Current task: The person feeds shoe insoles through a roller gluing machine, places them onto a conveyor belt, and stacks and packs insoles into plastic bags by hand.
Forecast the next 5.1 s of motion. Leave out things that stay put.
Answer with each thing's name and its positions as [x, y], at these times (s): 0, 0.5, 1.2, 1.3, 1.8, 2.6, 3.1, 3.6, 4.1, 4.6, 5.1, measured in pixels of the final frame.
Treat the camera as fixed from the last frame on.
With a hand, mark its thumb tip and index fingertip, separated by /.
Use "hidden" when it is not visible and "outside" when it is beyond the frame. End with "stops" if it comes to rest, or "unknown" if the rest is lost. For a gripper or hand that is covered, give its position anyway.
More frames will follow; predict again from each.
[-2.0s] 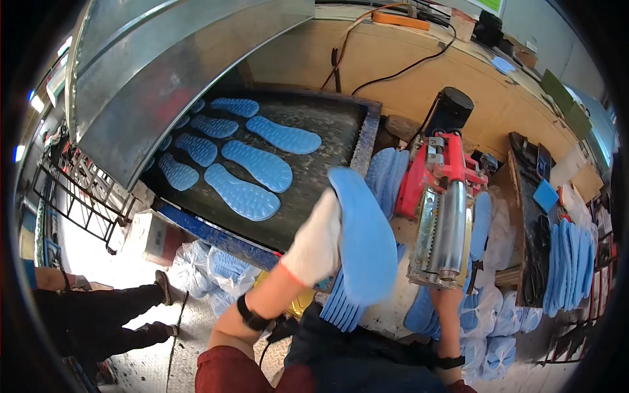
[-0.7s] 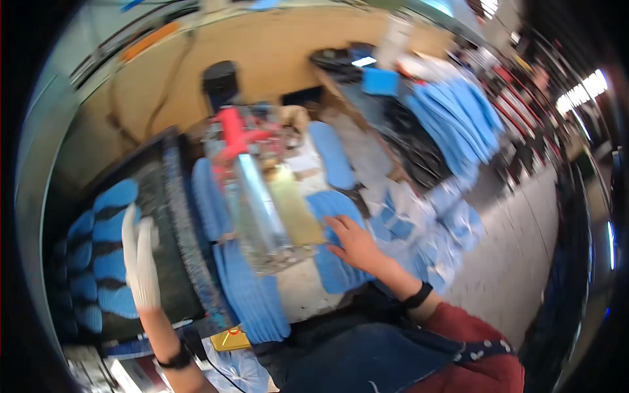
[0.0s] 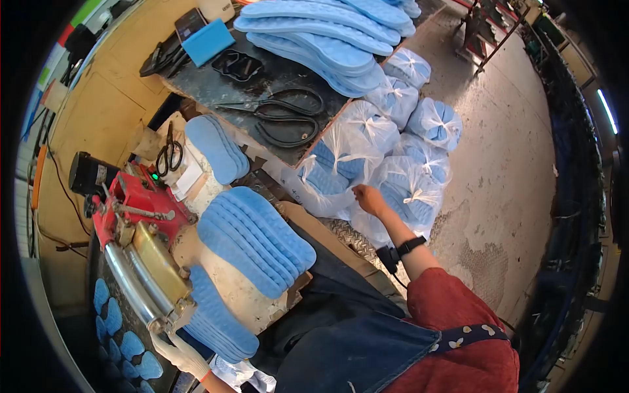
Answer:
blue shoe insole: hidden hidden hidden hidden hidden hidden hidden [224, 234] [144, 267] [133, 294] [142, 313]
left hand: [166, 332]/[150, 330] [166, 330]/[158, 337] [166, 337]/[148, 335] [165, 342]/[148, 342] [162, 348]/[146, 349] [163, 344]/[147, 342] [163, 343]/[146, 340] [162, 346]/[145, 345] [144, 364]/[126, 346] [111, 321]/[94, 295] [126, 332]/[133, 301]
right hand: [354, 191]/[353, 191] [342, 169]/[340, 171] outside outside unknown

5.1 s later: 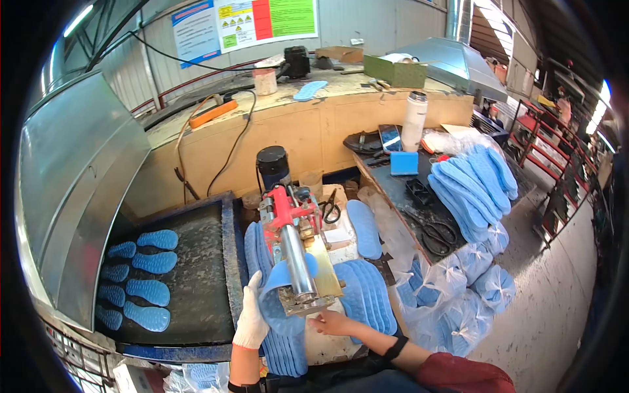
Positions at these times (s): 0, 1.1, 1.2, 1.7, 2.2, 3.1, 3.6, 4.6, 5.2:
blue shoe insole: [275, 283] [179, 317] stops
blue shoe insole: hidden [376, 271] [362, 247] [320, 260] [287, 270] [208, 280] [178, 286] stops
blue shoe insole: hidden hidden hidden hidden hidden [359, 289] [360, 282] [306, 266] [270, 283]
left hand: [245, 283]/[263, 271] [178, 319]/[171, 322] [186, 318]/[177, 307] [240, 262]/[241, 230] [256, 278]/[255, 258] [178, 280]/[191, 266] [155, 286]/[152, 287] [255, 262]/[252, 234] [248, 287]/[254, 271]
right hand: [309, 324]/[313, 313] [372, 276]/[374, 260] [374, 266]/[367, 249] [352, 274]/[350, 247] [352, 303]/[356, 278] [354, 303]/[356, 284] [359, 295]/[362, 285] [369, 279]/[366, 272] [289, 322]/[292, 310]

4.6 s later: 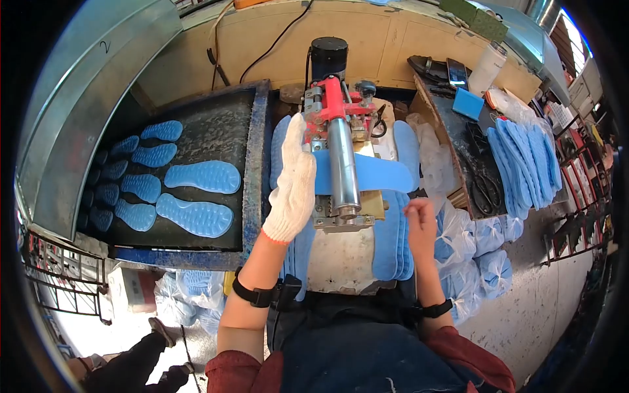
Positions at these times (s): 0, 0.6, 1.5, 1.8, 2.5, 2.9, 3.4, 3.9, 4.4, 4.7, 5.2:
blue shoe insole: [362, 172] [297, 186] [230, 160] [209, 138] [194, 147] stops
blue shoe insole: hidden hidden [356, 259] [365, 262] [398, 164] [361, 160] [312, 164] [291, 216] [223, 115] [210, 115] [202, 118]
left hand: [300, 149]/[298, 118] [275, 185]/[284, 168] [191, 152]/[208, 136] [181, 136]/[196, 126] [225, 183]/[232, 162] unknown
right hand: [409, 210]/[409, 202] [304, 236]/[310, 223] [340, 250]/[347, 225] [346, 245]/[352, 227] [422, 183]/[412, 157] [407, 190]/[413, 169] [379, 229]/[385, 208] [380, 229]/[385, 208] [378, 227]/[382, 208] [379, 229]/[382, 213] [387, 232]/[420, 209]

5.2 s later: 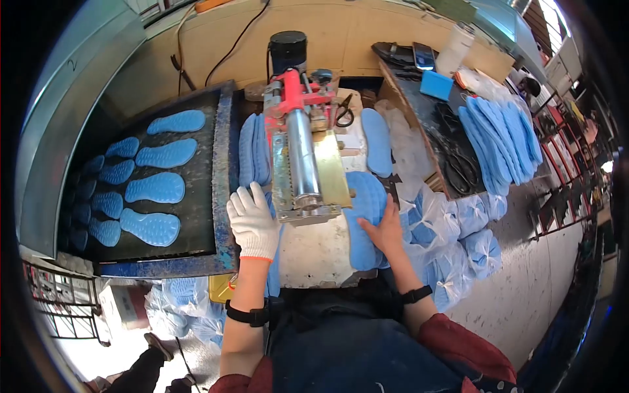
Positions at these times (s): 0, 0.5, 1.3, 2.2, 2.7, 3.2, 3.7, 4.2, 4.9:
blue shoe insole: [365, 218] [359, 219] [357, 235] [344, 196] [398, 215] [352, 228] stops
blue shoe insole: hidden hidden hidden hidden [296, 248] [296, 248] [296, 248] [298, 248] [281, 206]
left hand: [275, 208]/[252, 182] [283, 215]/[264, 183] [287, 212]/[269, 189] [299, 211]/[277, 187] [296, 210]/[276, 185] [296, 211]/[276, 186] [292, 209]/[273, 187] [298, 199]/[286, 197] [279, 200]/[258, 197]
right hand: [362, 221]/[394, 194] [350, 227]/[366, 189] [351, 205]/[357, 187] [358, 219]/[336, 202] [403, 204]/[396, 185] [352, 215]/[358, 198] [348, 216]/[356, 202] stops

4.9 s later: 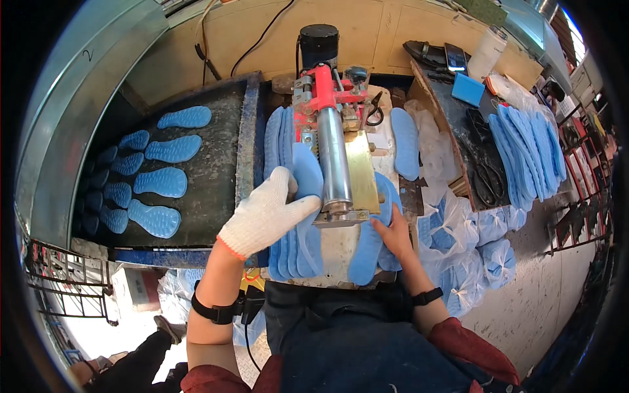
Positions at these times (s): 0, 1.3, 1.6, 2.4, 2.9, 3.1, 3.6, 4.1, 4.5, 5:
blue shoe insole: [372, 232] [372, 233] [373, 232] [372, 232] [372, 232] [373, 232] [372, 233] [372, 231] [374, 230] [387, 224]
blue shoe insole: [308, 208] [305, 214] [298, 219] [296, 226] [290, 225] [297, 228] [306, 242] stops
blue shoe insole: hidden hidden hidden hidden hidden hidden hidden [293, 224] [302, 253] [322, 234]
left hand: [307, 202]/[285, 197] [308, 191]/[291, 183] [295, 188]/[290, 184] [273, 206]/[288, 195] [264, 196]/[282, 185] [277, 181]/[290, 189] [308, 190]/[293, 186] [289, 192]/[275, 189] [262, 196]/[267, 198] [278, 188]/[283, 184]
right hand: [374, 221]/[381, 207] [372, 222]/[381, 205] [373, 221]/[381, 206] [375, 219]/[382, 206] [375, 220]/[380, 204] [375, 220]/[380, 205] [374, 220]/[381, 205] [376, 221]/[383, 205] [375, 220]/[381, 206] [389, 213]/[392, 197]

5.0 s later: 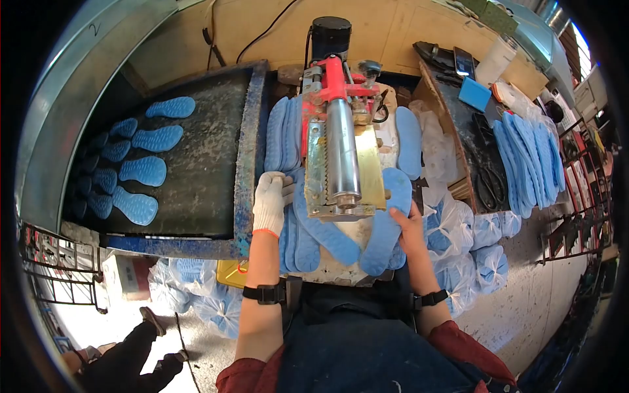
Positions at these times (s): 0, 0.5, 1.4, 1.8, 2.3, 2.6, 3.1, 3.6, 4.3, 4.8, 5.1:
blue shoe insole: [387, 222] [383, 152] [291, 166] [274, 213] [198, 183] [186, 191] stops
blue shoe insole: [322, 228] [322, 228] [323, 240] [374, 239] [405, 170] [382, 142] [367, 153] [296, 176] [193, 153] [184, 154] [184, 154]
blue shoe insole: hidden hidden hidden hidden hidden [387, 230] [387, 230] [387, 230] [389, 235] [403, 173] [397, 154]
left hand: [280, 178]/[285, 175] [250, 174]/[263, 136] [270, 156]/[291, 140] [236, 196]/[283, 191] [171, 183]/[183, 172] [175, 173]/[175, 157] [288, 122]/[294, 96] [264, 170]/[293, 155] [166, 147]/[190, 134] [175, 140]/[170, 144] [206, 160]/[209, 139]
right hand: [391, 210]/[395, 195] [404, 169]/[389, 145] [316, 227]/[319, 206] [377, 220]/[373, 207] [418, 175]/[422, 154] [410, 163]/[397, 137] [409, 197]/[413, 187] [381, 214]/[396, 201] [381, 216]/[390, 203] [391, 203]/[390, 191] [416, 174]/[413, 151]

